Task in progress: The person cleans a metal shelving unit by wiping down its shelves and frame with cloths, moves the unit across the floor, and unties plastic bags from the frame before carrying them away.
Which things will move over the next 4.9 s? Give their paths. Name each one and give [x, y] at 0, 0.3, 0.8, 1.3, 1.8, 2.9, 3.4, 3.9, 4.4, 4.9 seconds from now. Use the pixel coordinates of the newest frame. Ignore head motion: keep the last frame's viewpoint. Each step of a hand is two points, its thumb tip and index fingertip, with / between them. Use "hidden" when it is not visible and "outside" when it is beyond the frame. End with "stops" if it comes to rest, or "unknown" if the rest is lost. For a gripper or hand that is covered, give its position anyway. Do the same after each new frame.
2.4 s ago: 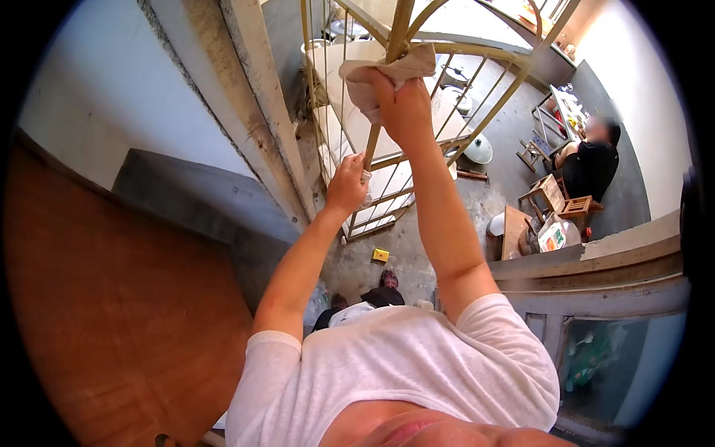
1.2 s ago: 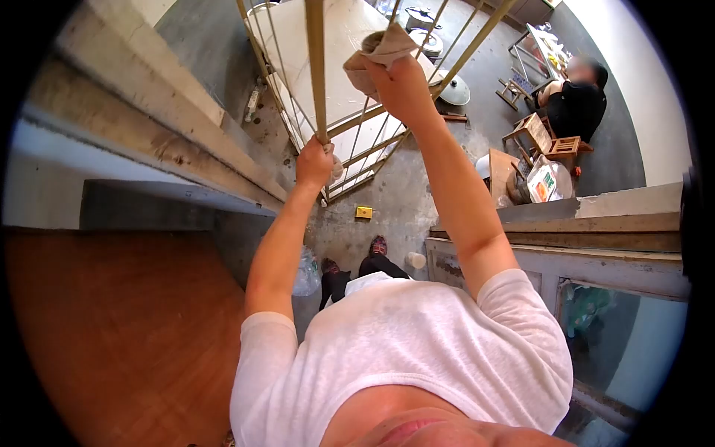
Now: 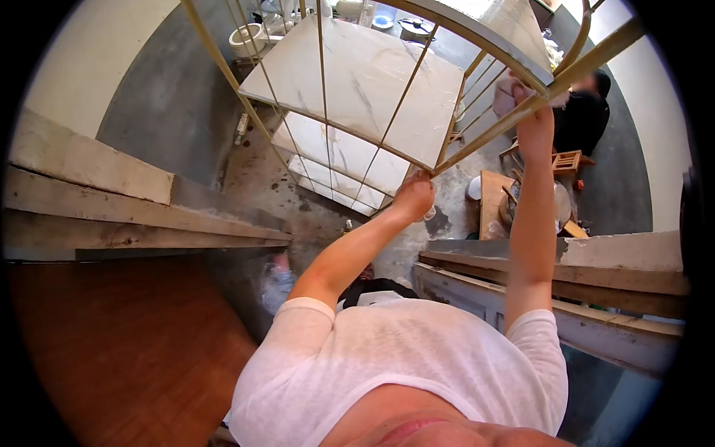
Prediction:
gold metal shelving unit with white shelves: [357, 95] [357, 43] stops
beige wiping cloth: [516, 98] [481, 203] [384, 140] [346, 119] [339, 75] outside outside outside outside outside
crumpled grey rag: [429, 210] [358, 193] [333, 162] [329, 163] [329, 163] [335, 158] [339, 161] [338, 163] hidden hidden
left hand: [431, 186]/[424, 176] [356, 173]/[348, 160] [335, 138]/[333, 128] [332, 138]/[335, 133] [333, 138]/[336, 131] [335, 133]/[337, 133] [337, 134]/[341, 136] [339, 139]/[342, 138] [340, 149]/[340, 147] [340, 148]/[343, 147]
right hand: [521, 92]/[514, 87] [467, 189]/[474, 174] [395, 153]/[394, 139] [347, 131]/[350, 115] [330, 87]/[336, 84] [457, 22]/outside outside outside outside outside

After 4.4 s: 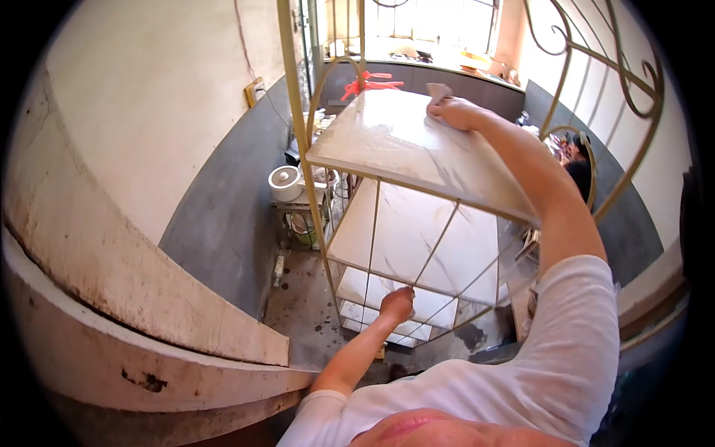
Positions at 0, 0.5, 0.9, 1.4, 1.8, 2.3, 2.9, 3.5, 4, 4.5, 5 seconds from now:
beige wiping cloth: [437, 97] [321, 119] [452, 148] [409, 183] [458, 205] outside outside [284, 53] outside hidden outside
crumpled grey rag: hidden hidden hidden [350, 255] [346, 269] [342, 299] [344, 302] stops
left hand: [410, 298]/[409, 296] [409, 297]/[409, 295] [404, 295]/[405, 292] [329, 236]/[318, 231] [330, 249]/[326, 249] [326, 277]/[322, 277] [332, 282]/[327, 281] [330, 284]/[324, 280] [331, 287]/[326, 283] stops
right hand: [440, 117]/[432, 116] [334, 142]/[329, 140] [456, 179]/[447, 167] [435, 205]/[422, 182] [477, 223]/[463, 202] outside outside [289, 41]/[290, 46] unknown

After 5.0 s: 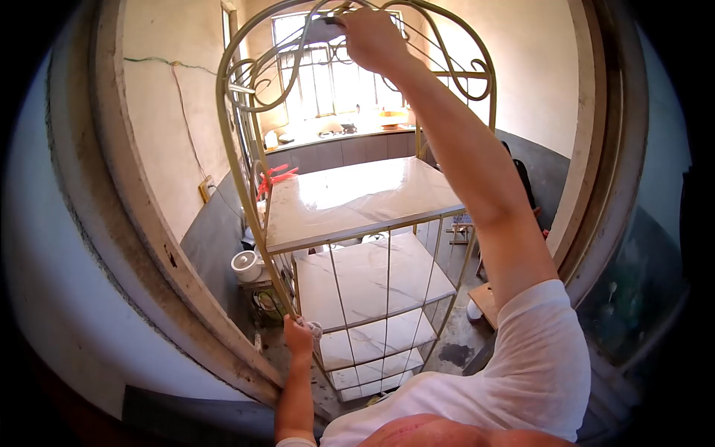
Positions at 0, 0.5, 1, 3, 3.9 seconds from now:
beige wiping cloth: [324, 29] [400, 16] hidden hidden [385, 55]
right hand: [351, 29]/[337, 20] [421, 27]/[402, 13] outside unknown

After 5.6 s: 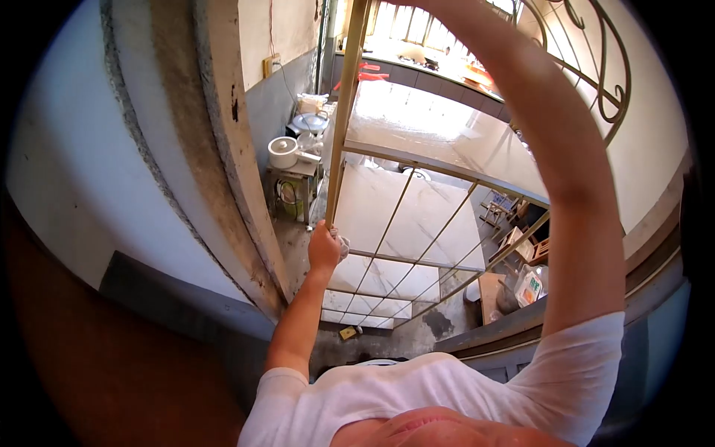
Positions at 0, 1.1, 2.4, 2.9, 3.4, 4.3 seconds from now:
beige wiping cloth: hidden [326, 91] outside outside [329, 65] [345, 249]
crumpled grey rag: [342, 247] [342, 247] [342, 247] [341, 247] [341, 246] [326, 318]
right hand: [352, 4]/outside [345, 102]/[338, 98] outside unknown

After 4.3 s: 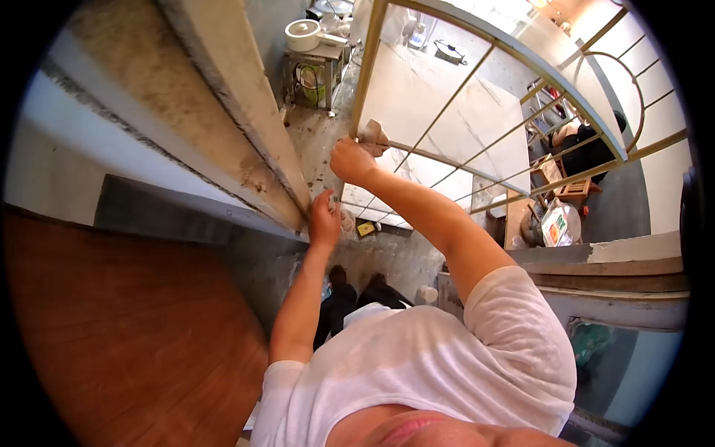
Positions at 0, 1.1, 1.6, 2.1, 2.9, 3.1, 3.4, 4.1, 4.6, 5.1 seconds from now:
gold metal shelving unit with white shelves: [447, 123] [447, 123] [447, 123] [462, 121] [477, 144] [477, 137] [486, 132] [486, 116] [484, 123] [485, 128]
beige wiping cloth: [373, 137] [423, 108] [395, 139] [426, 142] [476, 228] [483, 211] [499, 201] [531, 180] [551, 202] [496, 160]
crumpled grey rag: [344, 218] [370, 172] [373, 172] [371, 173] [373, 176] [368, 182] [373, 191] [420, 221] [424, 223] [426, 225]
left hand: [337, 202]/[332, 189] [360, 150]/[354, 135] [374, 152]/[364, 129] [372, 151]/[365, 135] [379, 155]/[376, 151] [371, 158]/[371, 156] [377, 169]/[376, 166] [423, 197]/[422, 198] [430, 205]/[427, 202] [433, 207]/[429, 203]
right hand: [339, 167]/[342, 167] [430, 82]/[427, 79] [389, 111]/[371, 100] [436, 122]/[430, 111] [492, 223]/[501, 219] [497, 207]/[504, 201] [514, 192]/[515, 189] [546, 166]/[547, 162] [561, 207]/[574, 193] [505, 154]/[500, 141]

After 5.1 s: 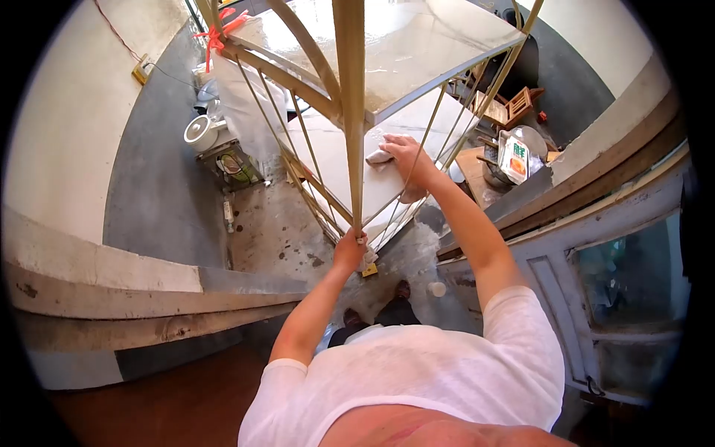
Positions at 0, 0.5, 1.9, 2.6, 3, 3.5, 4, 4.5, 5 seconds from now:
gold metal shelving unit with white shelves: [374, 134] [366, 122] [373, 131] [375, 137] [377, 143] [370, 144] [371, 138] stops
beige wiping cloth: [391, 165] [375, 160] [388, 211] [353, 250] [353, 251] [389, 228] [366, 234] [299, 156] [344, 186]
crumpled grey rag: [368, 257] [367, 257] [364, 255] hidden hidden [361, 277] [365, 262] [303, 200] [340, 210]
left hand: [364, 238]/[360, 236] [366, 239]/[360, 237] [363, 239]/[365, 231] [357, 236]/[366, 228] [366, 248]/[365, 239] [353, 252]/[347, 222] [377, 268]/[351, 225] [290, 178]/[282, 153] [333, 205]/[337, 187]
right hand: [397, 154]/[385, 145] [358, 141]/[353, 134] [380, 212]/[410, 191] [352, 233]/[362, 217] [354, 232]/[358, 222] [380, 240]/[389, 219] [374, 254]/[368, 226] [391, 222]/[384, 204] [374, 205]/[355, 200]

